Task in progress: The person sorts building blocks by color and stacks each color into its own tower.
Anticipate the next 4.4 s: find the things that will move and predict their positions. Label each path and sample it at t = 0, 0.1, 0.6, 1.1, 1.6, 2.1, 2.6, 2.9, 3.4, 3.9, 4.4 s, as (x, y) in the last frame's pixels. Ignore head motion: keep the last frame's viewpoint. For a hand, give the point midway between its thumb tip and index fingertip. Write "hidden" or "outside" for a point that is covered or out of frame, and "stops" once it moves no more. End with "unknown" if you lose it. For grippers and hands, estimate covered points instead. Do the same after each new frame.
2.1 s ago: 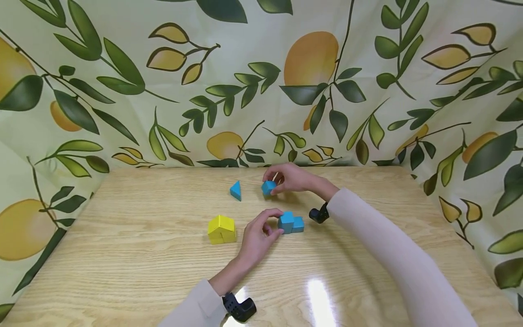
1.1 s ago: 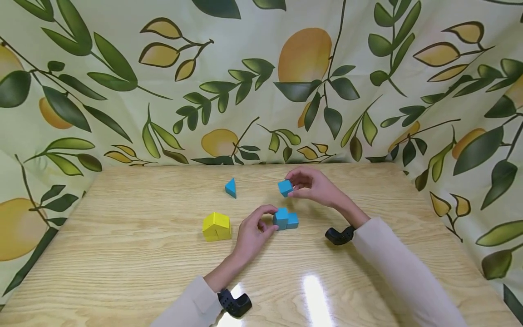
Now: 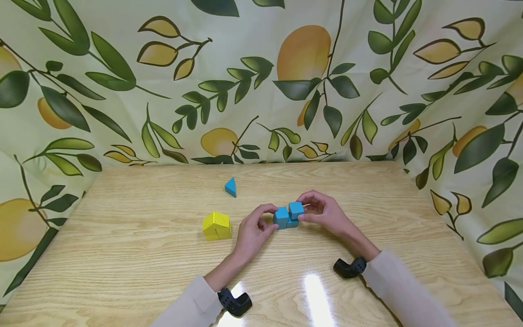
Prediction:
right hand: (302, 210) (301, 212) (299, 215) (299, 215) (299, 215) (300, 210) (296, 190) (278, 183) (251, 180) (235, 184) (232, 191)

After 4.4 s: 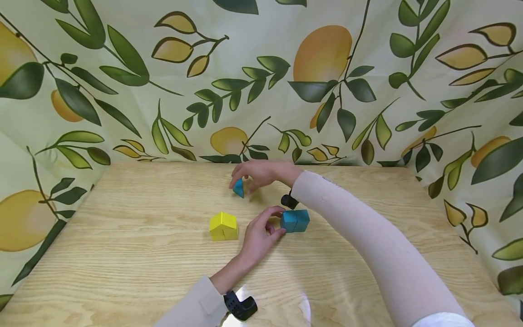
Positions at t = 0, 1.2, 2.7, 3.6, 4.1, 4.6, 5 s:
blue triangular block: (239, 188) (267, 186) (270, 190) (289, 191) (297, 204) (295, 212) (295, 213)
right hand: (240, 192) (267, 184) (276, 189) (296, 190) (304, 203) (302, 211) (303, 213)

